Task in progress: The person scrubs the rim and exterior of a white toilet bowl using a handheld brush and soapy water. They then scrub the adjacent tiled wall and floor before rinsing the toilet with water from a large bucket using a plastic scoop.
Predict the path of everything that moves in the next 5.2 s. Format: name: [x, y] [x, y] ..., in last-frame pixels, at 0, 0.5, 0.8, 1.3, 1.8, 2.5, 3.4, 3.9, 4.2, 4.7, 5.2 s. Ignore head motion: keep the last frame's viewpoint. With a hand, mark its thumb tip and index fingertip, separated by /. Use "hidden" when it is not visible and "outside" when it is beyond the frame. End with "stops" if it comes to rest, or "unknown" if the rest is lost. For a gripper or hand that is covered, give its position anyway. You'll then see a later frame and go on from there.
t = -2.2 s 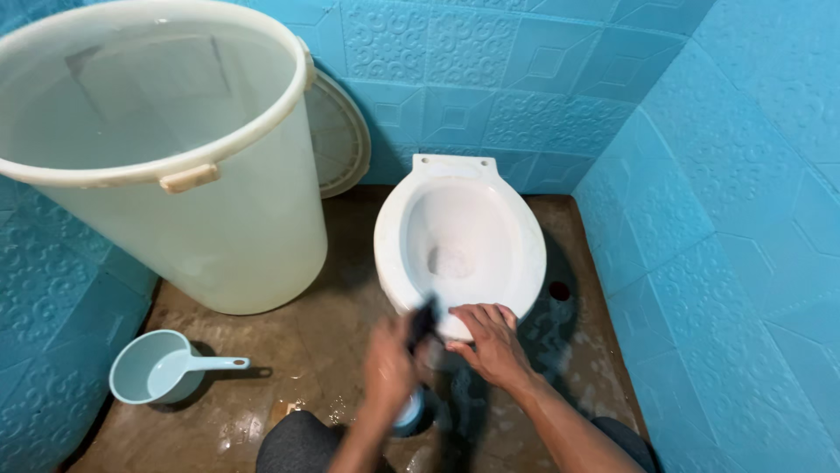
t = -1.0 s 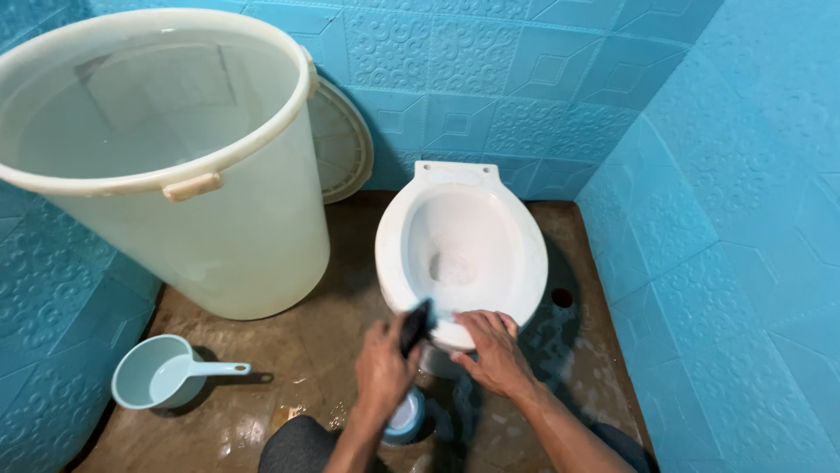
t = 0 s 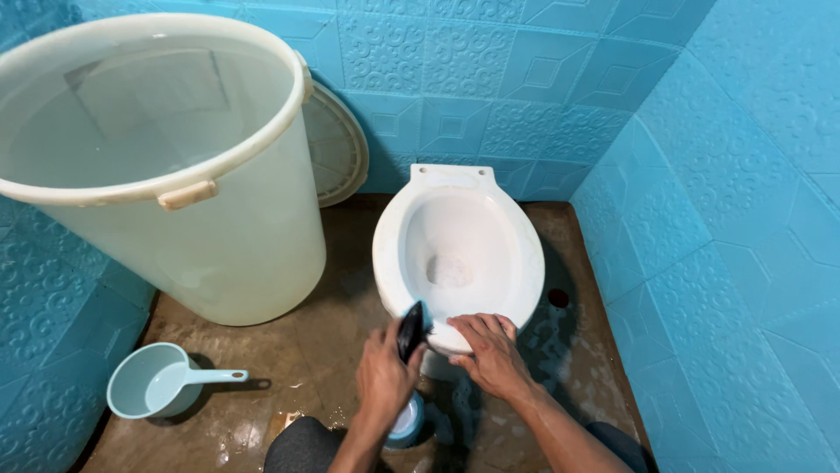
black scrub brush with blue bristles: [413, 330] [397, 333] [380, 296] [395, 309] [390, 320] [410, 326] [389, 286] [374, 254] [391, 295] [441, 342] [440, 339]
left hand: [423, 345]/[396, 314] [413, 344]/[393, 328] [396, 312]/[369, 297] [407, 330]/[383, 305] [409, 340]/[390, 311] [417, 351]/[401, 314] [395, 309]/[380, 279] [385, 272]/[363, 249] [394, 309]/[377, 279] [446, 365]/[430, 327] [454, 363]/[425, 324]
right hand: [450, 362]/[451, 321] [451, 363]/[451, 322] [453, 366]/[453, 324] [455, 366]/[459, 306] [458, 369]/[467, 301] [461, 367]/[465, 301] [450, 362]/[450, 322] [447, 363]/[450, 325] [449, 364]/[449, 326] [459, 361]/[454, 313] [465, 349]/[461, 333]

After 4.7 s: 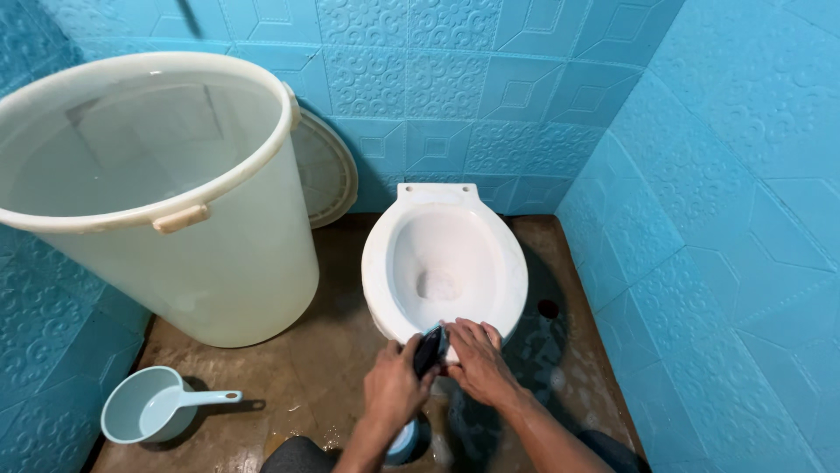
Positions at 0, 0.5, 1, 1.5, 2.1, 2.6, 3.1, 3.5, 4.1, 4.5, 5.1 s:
black scrub brush with blue bristles: [429, 349] [428, 346] [479, 344] [478, 343] [486, 335] [481, 325] [508, 255] [514, 276] [507, 315] [512, 294] [494, 318]
left hand: [434, 371]/[418, 335] [442, 369]/[412, 332] [432, 373]/[431, 332] [442, 372]/[436, 337] [445, 372]/[442, 335] [444, 368]/[449, 327] [464, 365]/[454, 334] [467, 366]/[460, 332] [470, 362]/[462, 328] [469, 364]/[463, 330] [466, 369]/[459, 332]
right hand: [448, 368]/[441, 321] [452, 354]/[448, 339] [479, 370]/[488, 332] [479, 368]/[488, 332] [484, 350]/[496, 319] [482, 344]/[493, 315] [511, 269]/[523, 247] [512, 293]/[525, 267] [504, 331]/[519, 303] [508, 310]/[523, 289] [497, 335]/[508, 313]

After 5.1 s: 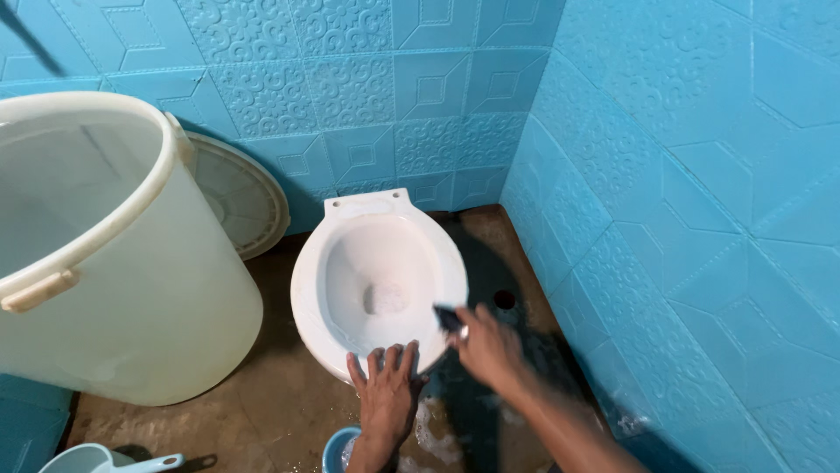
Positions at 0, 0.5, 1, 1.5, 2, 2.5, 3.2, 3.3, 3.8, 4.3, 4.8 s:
black scrub brush with blue bristles: [449, 319] [460, 244] [463, 277] [467, 280] [461, 298] [470, 297] [446, 372] [453, 362] [457, 363] [459, 335] [456, 317]
left hand: [426, 379]/[414, 342] [429, 377]/[419, 340] [424, 377]/[421, 338] [425, 377]/[419, 338] [427, 375]/[417, 340] [428, 377]/[417, 340] [409, 376]/[410, 341] [411, 377]/[410, 341] [406, 382]/[408, 343] stops
right hand: [453, 337]/[462, 312] [462, 260]/[472, 235] [466, 292]/[475, 265] [467, 297]/[476, 271] [458, 314]/[471, 286] [463, 314]/[477, 287] [437, 380]/[466, 357] [442, 372]/[464, 356] [445, 376]/[464, 363] [453, 353]/[469, 323] [454, 330]/[461, 304]

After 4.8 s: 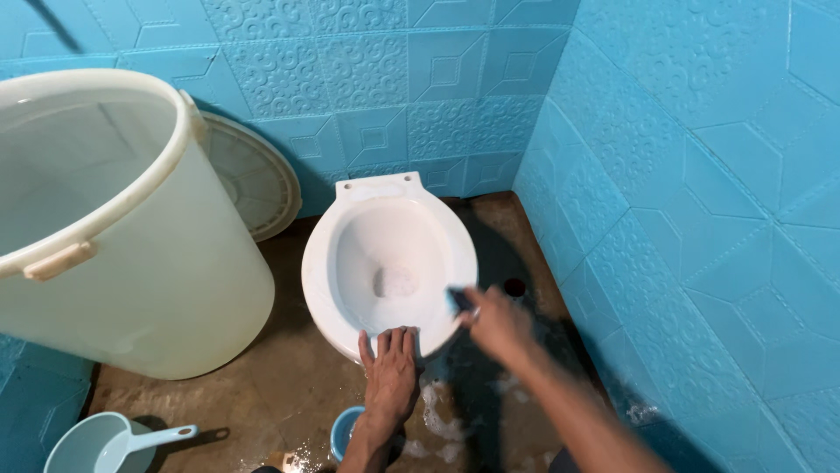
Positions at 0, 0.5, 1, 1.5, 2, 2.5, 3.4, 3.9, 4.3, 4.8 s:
black scrub brush with blue bristles: [459, 302] [468, 292] [467, 301] [453, 316] [439, 320] [433, 329] [447, 339] [447, 342] stops
right hand: [457, 316]/[466, 290] [463, 308]/[473, 282] [459, 317]/[469, 290] [452, 336]/[460, 307] [446, 334]/[445, 307] [437, 337]/[438, 311] [445, 351]/[456, 320] [448, 359]/[452, 326] [450, 363]/[452, 328] [446, 368]/[447, 329]

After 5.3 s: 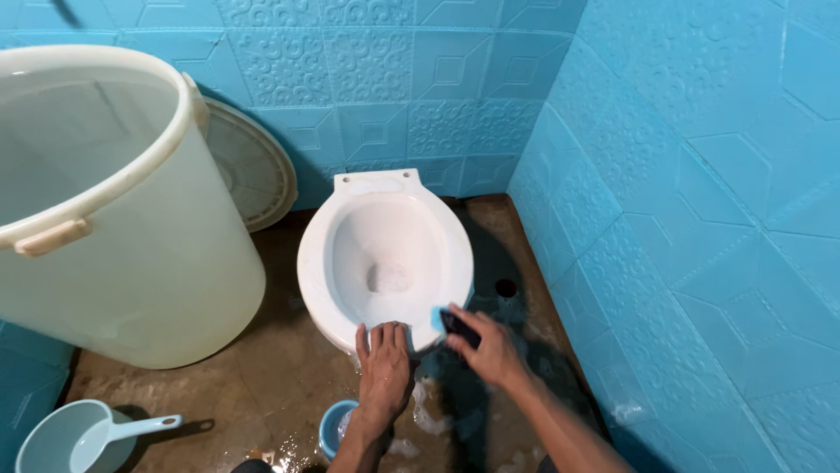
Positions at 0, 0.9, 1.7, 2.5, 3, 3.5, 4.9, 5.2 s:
black scrub brush with blue bristles: [454, 326] [430, 347] [355, 344] [305, 291] [320, 288] [313, 240] [331, 290] [321, 235]
left hand: [410, 360]/[401, 328] [439, 419]/[409, 359] [368, 362]/[337, 336] [324, 303]/[295, 291] [327, 306]/[303, 283] [317, 256]/[300, 234] [326, 310]/[313, 288] [316, 251]/[305, 234]
right hand: [447, 343]/[452, 308] [421, 359]/[442, 331] [407, 354]/[412, 313] [407, 364]/[411, 323] stops

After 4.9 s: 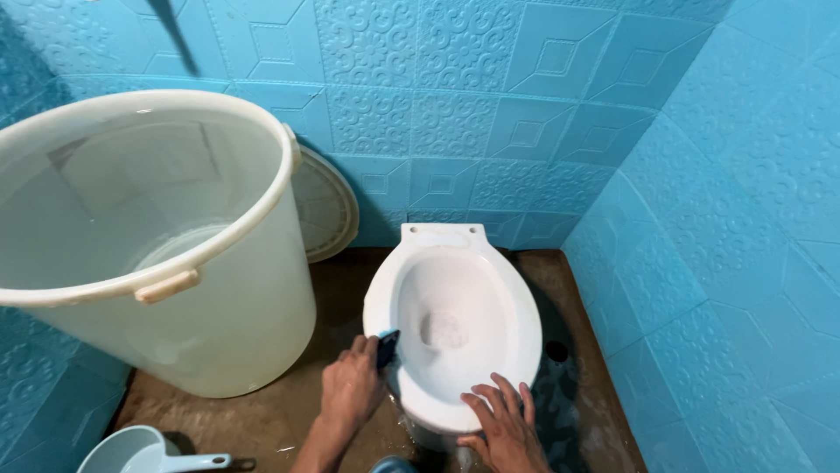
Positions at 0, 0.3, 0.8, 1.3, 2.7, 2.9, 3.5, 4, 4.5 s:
black scrub brush with blue bristles: [387, 348] [382, 289] [409, 348] [448, 399] [467, 436] [406, 410] [412, 408] [438, 421] [466, 439]
left hand: [381, 370]/[370, 345] [376, 305]/[367, 287] [395, 354]/[394, 336] [444, 436]/[428, 382] [460, 468]/[449, 421] [411, 427]/[392, 390] [420, 429]/[400, 389] [432, 437]/[422, 396] [463, 471]/[451, 415]
right hand: [458, 438]/[465, 397] [459, 437]/[466, 397] [459, 442]/[465, 395] [466, 438]/[465, 397] [476, 433]/[464, 394] [467, 438]/[467, 391] [466, 439]/[470, 384] [474, 435]/[472, 384] [486, 430]/[468, 382]

